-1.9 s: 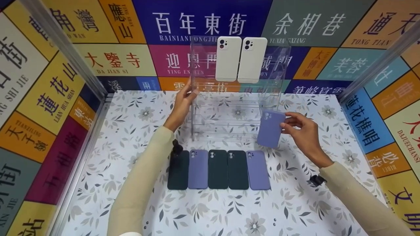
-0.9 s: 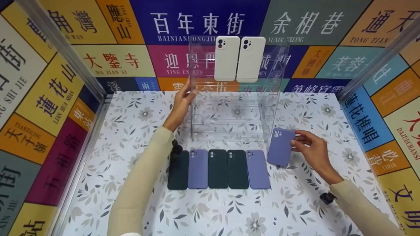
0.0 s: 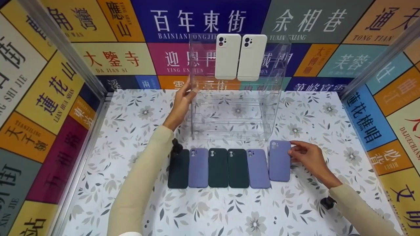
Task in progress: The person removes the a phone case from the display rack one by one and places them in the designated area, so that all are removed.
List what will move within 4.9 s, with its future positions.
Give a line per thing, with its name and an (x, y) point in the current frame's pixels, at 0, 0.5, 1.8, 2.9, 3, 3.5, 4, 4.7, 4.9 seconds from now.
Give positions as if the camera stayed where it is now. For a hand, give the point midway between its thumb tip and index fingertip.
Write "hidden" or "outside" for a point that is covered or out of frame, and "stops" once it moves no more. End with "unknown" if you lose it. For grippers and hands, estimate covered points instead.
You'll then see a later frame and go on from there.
right hand: (292, 144) (289, 148) (290, 141) (294, 89) (292, 87) (284, 75) (280, 66) (273, 59) (270, 58)

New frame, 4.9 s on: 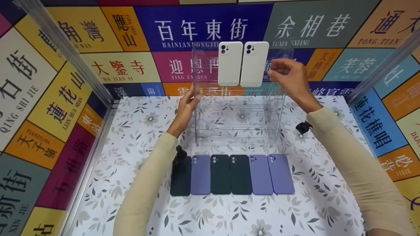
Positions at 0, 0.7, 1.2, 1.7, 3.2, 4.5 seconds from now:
white phone case: (254, 64) (254, 64) (255, 65) (261, 58) (281, 99) (302, 130)
right hand: (273, 64) (270, 61) (267, 61) (274, 56) (295, 96) (317, 128)

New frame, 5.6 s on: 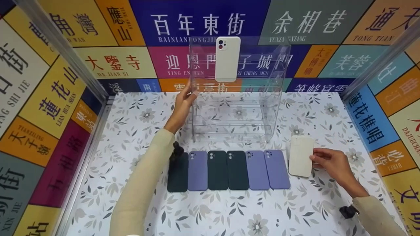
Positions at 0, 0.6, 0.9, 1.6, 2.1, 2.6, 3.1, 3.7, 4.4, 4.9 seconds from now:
white phone case: (301, 157) (299, 164) (297, 168) stops
right hand: (315, 150) (312, 156) (310, 158) (308, 160) (310, 150) (309, 132) (305, 113) (292, 98) (278, 81) (269, 72)

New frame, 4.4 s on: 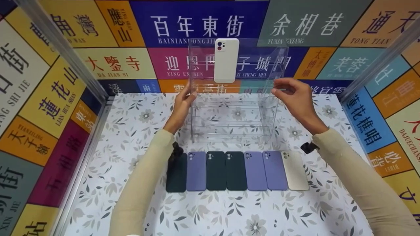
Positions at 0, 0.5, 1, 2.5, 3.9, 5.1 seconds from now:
white phone case: (226, 60) (226, 60) (226, 60) (226, 61) (245, 78) (279, 96)
right hand: (276, 83) (267, 73) (253, 68) (239, 59) (258, 77) (292, 93)

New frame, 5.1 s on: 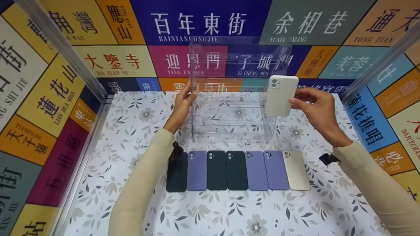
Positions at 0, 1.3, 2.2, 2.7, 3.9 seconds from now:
white phone case: (281, 96) (304, 129) (308, 151) (317, 158) (318, 169)
right hand: (295, 92) (318, 126) (323, 147) (331, 152) (328, 162)

